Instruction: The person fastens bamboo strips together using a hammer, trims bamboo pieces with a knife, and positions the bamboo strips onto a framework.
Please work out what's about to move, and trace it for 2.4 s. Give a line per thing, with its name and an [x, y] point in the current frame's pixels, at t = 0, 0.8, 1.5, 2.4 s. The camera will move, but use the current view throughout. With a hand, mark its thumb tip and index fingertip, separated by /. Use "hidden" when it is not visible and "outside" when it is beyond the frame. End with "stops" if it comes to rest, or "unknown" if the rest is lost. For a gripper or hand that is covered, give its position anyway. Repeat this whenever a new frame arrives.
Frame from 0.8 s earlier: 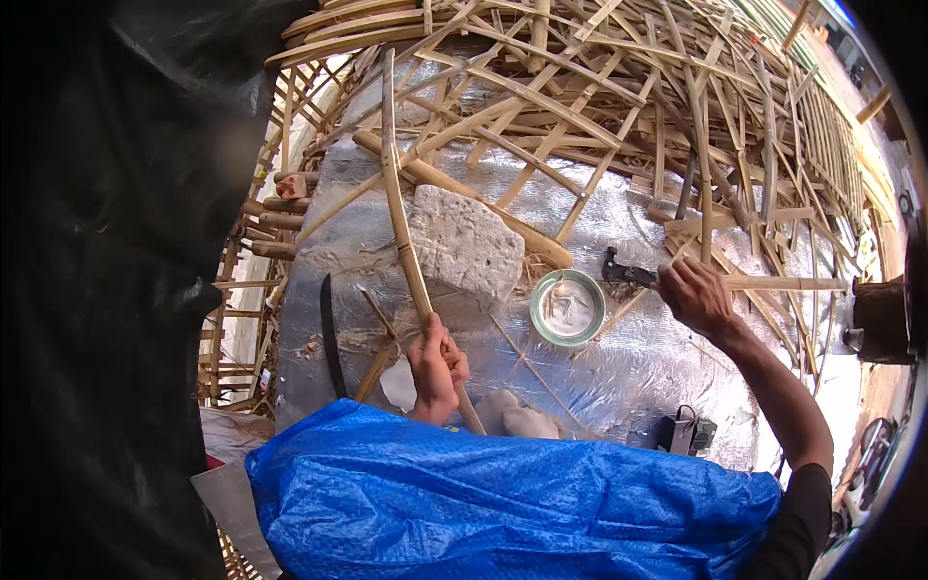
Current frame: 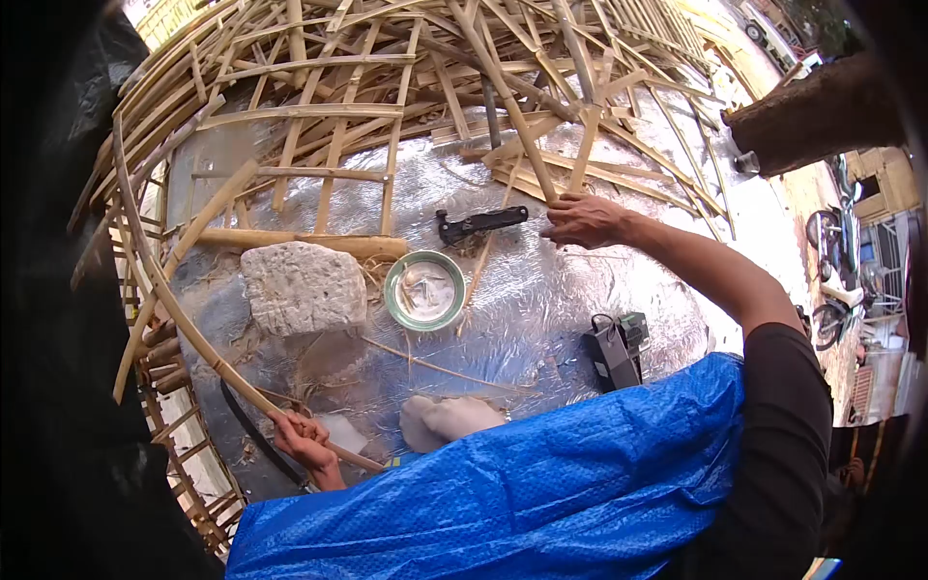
cross of joined bamboo strips: [174, 307] [274, 328] [278, 333] [287, 329]
single bamboo strip: [583, 152] [548, 117] [359, 187] [359, 191]
left hand: [268, 413]/[294, 423] [293, 452]/[320, 462] [318, 457]/[345, 466] [362, 472]/[385, 482]
right hand: [559, 248]/[548, 235] [542, 160]/[537, 166] [373, 225]/[379, 230] [374, 227]/[378, 232]

